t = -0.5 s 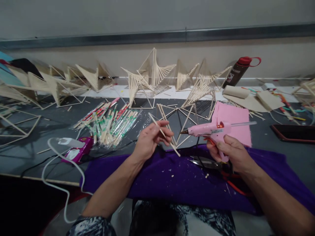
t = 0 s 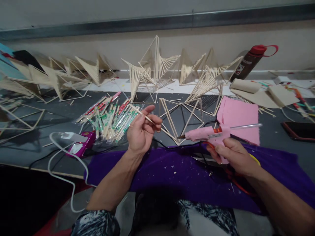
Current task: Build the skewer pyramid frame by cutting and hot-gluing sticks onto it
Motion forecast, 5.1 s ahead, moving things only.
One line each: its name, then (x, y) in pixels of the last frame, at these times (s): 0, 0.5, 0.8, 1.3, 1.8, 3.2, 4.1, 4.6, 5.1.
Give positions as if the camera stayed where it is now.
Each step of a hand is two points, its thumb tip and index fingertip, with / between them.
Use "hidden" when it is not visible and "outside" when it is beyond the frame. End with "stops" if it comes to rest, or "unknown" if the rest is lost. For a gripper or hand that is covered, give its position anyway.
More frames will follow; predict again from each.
pink hot glue gun: (211, 136) (208, 137) (208, 136) (207, 137) (207, 138) (252, 123) stops
wooden stick: (147, 118) (148, 119) (150, 119) (150, 120) (150, 119) (157, 115) (179, 123) (179, 111) (176, 112)
left hand: (145, 114)/(153, 109) (145, 114)/(154, 109) (147, 115)/(156, 110) (147, 115)/(156, 110) (147, 115)/(155, 109) (155, 110)/(163, 106) (181, 129)/(185, 119) (162, 108)/(162, 95) (162, 104)/(163, 97)
right hand: (213, 146)/(210, 152) (211, 149)/(210, 156) (210, 150)/(211, 157) (209, 151)/(209, 157) (210, 151)/(212, 158) (251, 125)/(260, 133) (186, 130)/(186, 131) (183, 116)/(180, 118) (181, 117)/(178, 120)

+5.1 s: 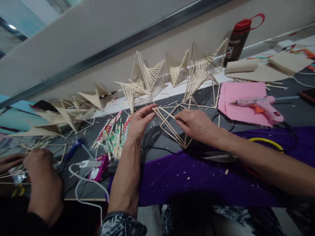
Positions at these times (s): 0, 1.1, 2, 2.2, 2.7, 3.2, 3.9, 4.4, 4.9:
skewer pyramid frame: (180, 125) (180, 125) (180, 125) (180, 125) (180, 125) (180, 125) (180, 125) (175, 126) (174, 127)
left hand: (157, 113)/(156, 106) (157, 113)/(156, 107) (158, 113)/(156, 107) (157, 113)/(156, 108) (157, 112)/(156, 108) (158, 116)/(156, 107) (170, 137)/(168, 133) (184, 143)/(185, 138) (186, 142)/(185, 142)

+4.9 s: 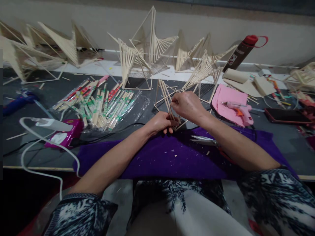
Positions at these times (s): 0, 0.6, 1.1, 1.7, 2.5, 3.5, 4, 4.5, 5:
left hand: (180, 124)/(179, 124) (179, 125)/(178, 126) (180, 125)/(178, 127) (179, 125)/(178, 126) (180, 125)/(178, 126) (181, 121)/(178, 124) (154, 96)/(154, 98) (159, 77)/(162, 75) (162, 80)/(165, 79)
right hand: (175, 102)/(174, 103) (176, 104)/(173, 108) (175, 104)/(173, 107) (174, 105)/(173, 110) (175, 104)/(173, 108) (175, 104)/(172, 105) (185, 110)/(183, 111) (197, 118)/(194, 118) (198, 118)/(195, 120)

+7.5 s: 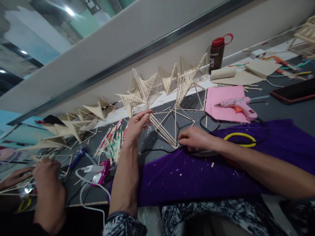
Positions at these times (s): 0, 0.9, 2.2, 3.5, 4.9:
wooden stick: (163, 128) (164, 128) (156, 126) (157, 123) (157, 123)
left hand: (150, 116)/(152, 112) (157, 127)/(158, 126) unknown
right hand: (182, 142)/(179, 145) (192, 120)/(191, 119) (184, 131)/(185, 133) (189, 125)/(188, 127) (182, 102)/(180, 105)

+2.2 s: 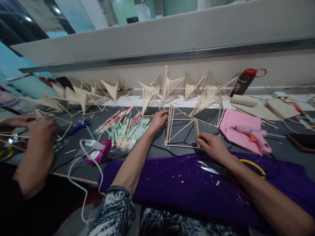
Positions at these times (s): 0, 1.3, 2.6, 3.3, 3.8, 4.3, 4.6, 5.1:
right hand: (198, 139)/(197, 141) (203, 136)/(201, 137) (210, 112)/(206, 113) unknown

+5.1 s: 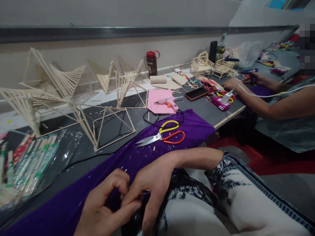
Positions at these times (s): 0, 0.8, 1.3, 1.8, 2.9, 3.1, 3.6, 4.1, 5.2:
left hand: (138, 195)/(124, 197) (147, 188)/(143, 182) (150, 183)/(145, 178) (154, 180)/(147, 172) (136, 205)/(132, 185) (140, 207)/(136, 192) (116, 192)/(116, 182) (114, 185)/(116, 172) (82, 180)/(87, 171)
right hand: outside/(144, 217) (161, 218)/(142, 215) (165, 210)/(136, 206) (164, 206)/(134, 200) outside/(106, 216) outside/(113, 221) (175, 133)/(173, 129) (175, 135)/(171, 131) (176, 128)/(172, 126)

